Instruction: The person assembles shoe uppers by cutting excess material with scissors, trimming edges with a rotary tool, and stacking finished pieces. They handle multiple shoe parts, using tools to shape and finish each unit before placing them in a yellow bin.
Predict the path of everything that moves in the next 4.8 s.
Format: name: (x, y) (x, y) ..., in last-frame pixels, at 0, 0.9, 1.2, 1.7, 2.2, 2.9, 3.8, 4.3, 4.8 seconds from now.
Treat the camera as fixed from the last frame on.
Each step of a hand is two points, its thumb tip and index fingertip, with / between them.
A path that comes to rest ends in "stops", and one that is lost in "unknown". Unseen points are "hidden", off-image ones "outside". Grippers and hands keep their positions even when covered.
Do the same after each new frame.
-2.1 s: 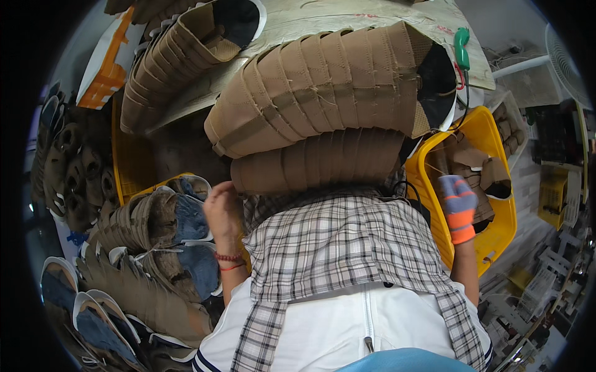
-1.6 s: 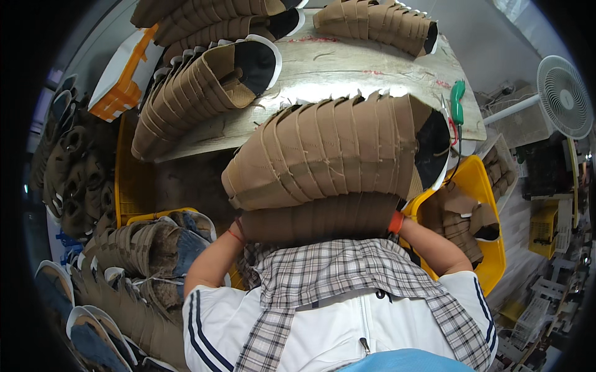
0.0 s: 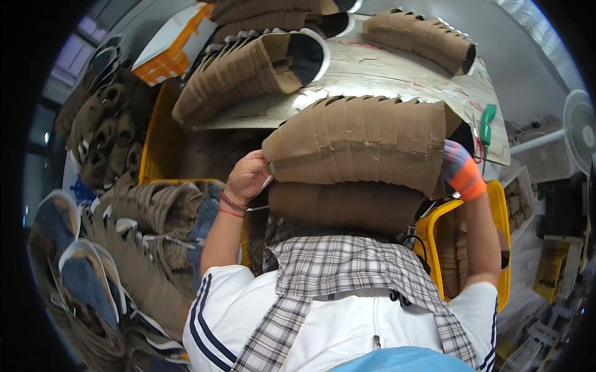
stack of brown shoe uppers: (363, 144) (373, 147) (372, 145) (391, 141) stops
thin white tying strap: (261, 200) hidden hidden (482, 168) (476, 186) (454, 214) (420, 204) (426, 196) (455, 214)
left hand: (268, 159)/(284, 146) (324, 140)/(339, 135) (280, 143)/(298, 139) (458, 153)/(470, 145) (470, 183)/(464, 185) (458, 221)/(440, 222) (387, 210)/(385, 202) (419, 193)/(410, 202) (462, 229)/(462, 222)
right hand: (434, 161)/(424, 152) (407, 142)/(387, 135) (405, 150)/(395, 136) (488, 179)/(493, 170) (407, 222)/(412, 217) (472, 220)/(466, 216) (443, 207)/(444, 209) (442, 184)/(438, 188) (440, 200)/(434, 203)

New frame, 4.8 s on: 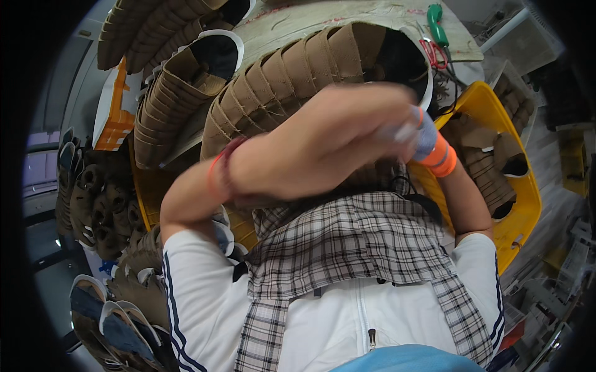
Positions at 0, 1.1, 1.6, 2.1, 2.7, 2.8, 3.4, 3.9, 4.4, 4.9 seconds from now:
red-handled scissors: (431, 49) (431, 49) (431, 49) (431, 49) (431, 49) (431, 49) (423, 47) (494, 88) (418, 141) (504, 83)
thin white tying strap: (402, 133) (399, 134) (364, 120) (361, 116) (372, 131) (364, 136) (383, 138) (411, 124) (395, 124) (387, 142)
left hand: (403, 150)/(402, 141) (379, 142)/(382, 140) (370, 129)/(376, 128) (365, 135)/(363, 110) (360, 147)/(361, 143) (352, 148)/(353, 145) (374, 152)/(363, 138) (410, 101)/(404, 106) (512, 17)/(494, 25) (471, 22)/(477, 23)
right hand: (386, 123)/(382, 130) (485, 132)/(465, 142) (381, 141)/(393, 102) (378, 142)/(378, 132) (371, 145)/(370, 141) (380, 134)/(383, 132) (428, 50)/(433, 48) (492, 83)/(481, 76) (411, 155)/(418, 137) (494, 74)/(483, 66)

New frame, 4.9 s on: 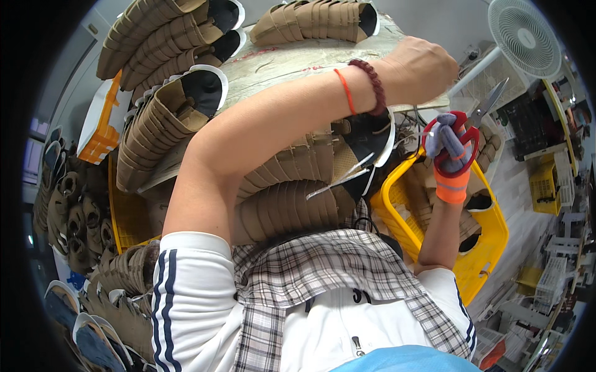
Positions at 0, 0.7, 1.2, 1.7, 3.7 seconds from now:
red-handled scissors: (463, 130) (384, 75) (376, 78) (368, 82) (368, 82)
thin white tying strap: (346, 177) (346, 177) (346, 177) (350, 191) hidden
left hand: (434, 79)/(440, 78) (192, 241)/(193, 236) (252, 227)/(254, 224) (211, 227)/(216, 222) (317, 142)/(324, 154)
right hand: (451, 124)/(442, 118) (393, 84)/(391, 73) (364, 209)/(361, 205) (311, 222)/(317, 217) (473, 290)/(474, 286)

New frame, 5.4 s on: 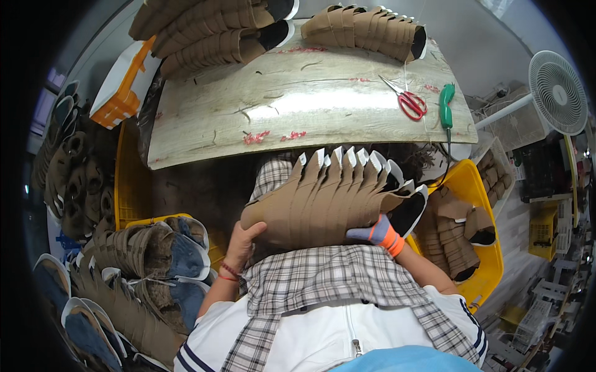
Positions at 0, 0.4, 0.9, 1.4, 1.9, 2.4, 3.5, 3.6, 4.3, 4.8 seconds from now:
stack of brown shoe uppers: (331, 205) (326, 209) (326, 209) (326, 209) (326, 209) (326, 209) (326, 209) (326, 209) (319, 231) (315, 228)
stack of brown shoe uppers: (365, 31) (365, 31) (364, 35) (318, 114) (324, 156) (315, 155) stops
thin white tying strap: (406, 79) (406, 79) (406, 79) (406, 79) (406, 79) (406, 79) (375, 215) (396, 193) hidden hidden
left hand: (265, 224)/(268, 211) (257, 65)/(262, 68) (316, 11)/(322, 14) (210, 106)/(228, 100) (208, 178)/(219, 170) (177, 165)/(172, 158) (348, 234)/(342, 231) (273, 213)/(275, 212) (278, 228)/(286, 219) (267, 227)/(275, 218)
right hand: (351, 235)/(349, 210) (447, 69)/(438, 69) (404, 25)/(397, 25) (386, 72)/(375, 64) (377, 123)/(370, 122) (446, 112)/(446, 114) (391, 237)/(388, 227) (437, 224)/(432, 219) (356, 222)/(348, 210) (364, 224)/(356, 212)

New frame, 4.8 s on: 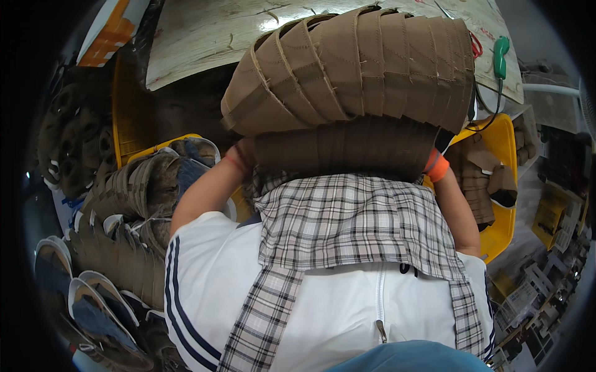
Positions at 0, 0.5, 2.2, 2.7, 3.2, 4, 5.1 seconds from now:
stack of brown shoe uppers: (345, 149) (359, 146) stops
stack of brown shoe uppers: (352, 73) (352, 73) (360, 69) (362, 87) (365, 89) (372, 70) (401, 68)
thin white tying strap: hidden (175, 138) hidden hidden hidden hidden (384, 143)
left hand: (291, 145)/(300, 135) (159, 150)/(163, 136) (238, 106)/(250, 90) (285, 76)/(310, 68) (289, 81)/(314, 75) (190, 83)/(203, 78) (497, 87)/(489, 95)
right hand: (400, 152)/(392, 137) (454, 147)/(451, 139) (459, 86)/(450, 72) (418, 113)/(402, 90) (419, 113)/(404, 90) (431, 65)/(408, 48) (414, 157)/(420, 150)

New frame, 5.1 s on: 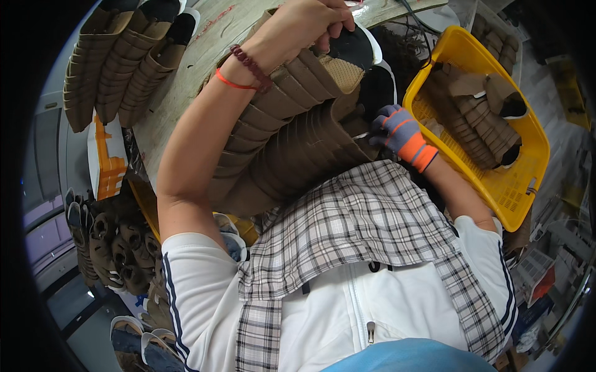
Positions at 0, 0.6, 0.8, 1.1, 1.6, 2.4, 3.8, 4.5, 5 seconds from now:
thin white tying strap: (359, 136) (391, 31) (424, 120) (391, 63) (367, 100) (352, 103) (353, 98) (323, 89) (311, 94)
left hand: (346, 16)/(348, 30) (348, 31)/(350, 41) (359, 44)/(362, 53) (376, 88)/(376, 103) (339, 83)/(341, 77) (295, 140)/(297, 133) (329, 114)/(332, 109) (311, 107)/(318, 105) (312, 115)/(304, 98)
right hand: (376, 134)/(377, 123) (405, 126)/(411, 121) (479, 101)/(471, 110) (432, 39)/(432, 56) (362, 57)/(348, 49) (389, 79)/(388, 87) (412, 53)/(404, 70) (368, 86)/(365, 59) (329, 116)/(322, 104)

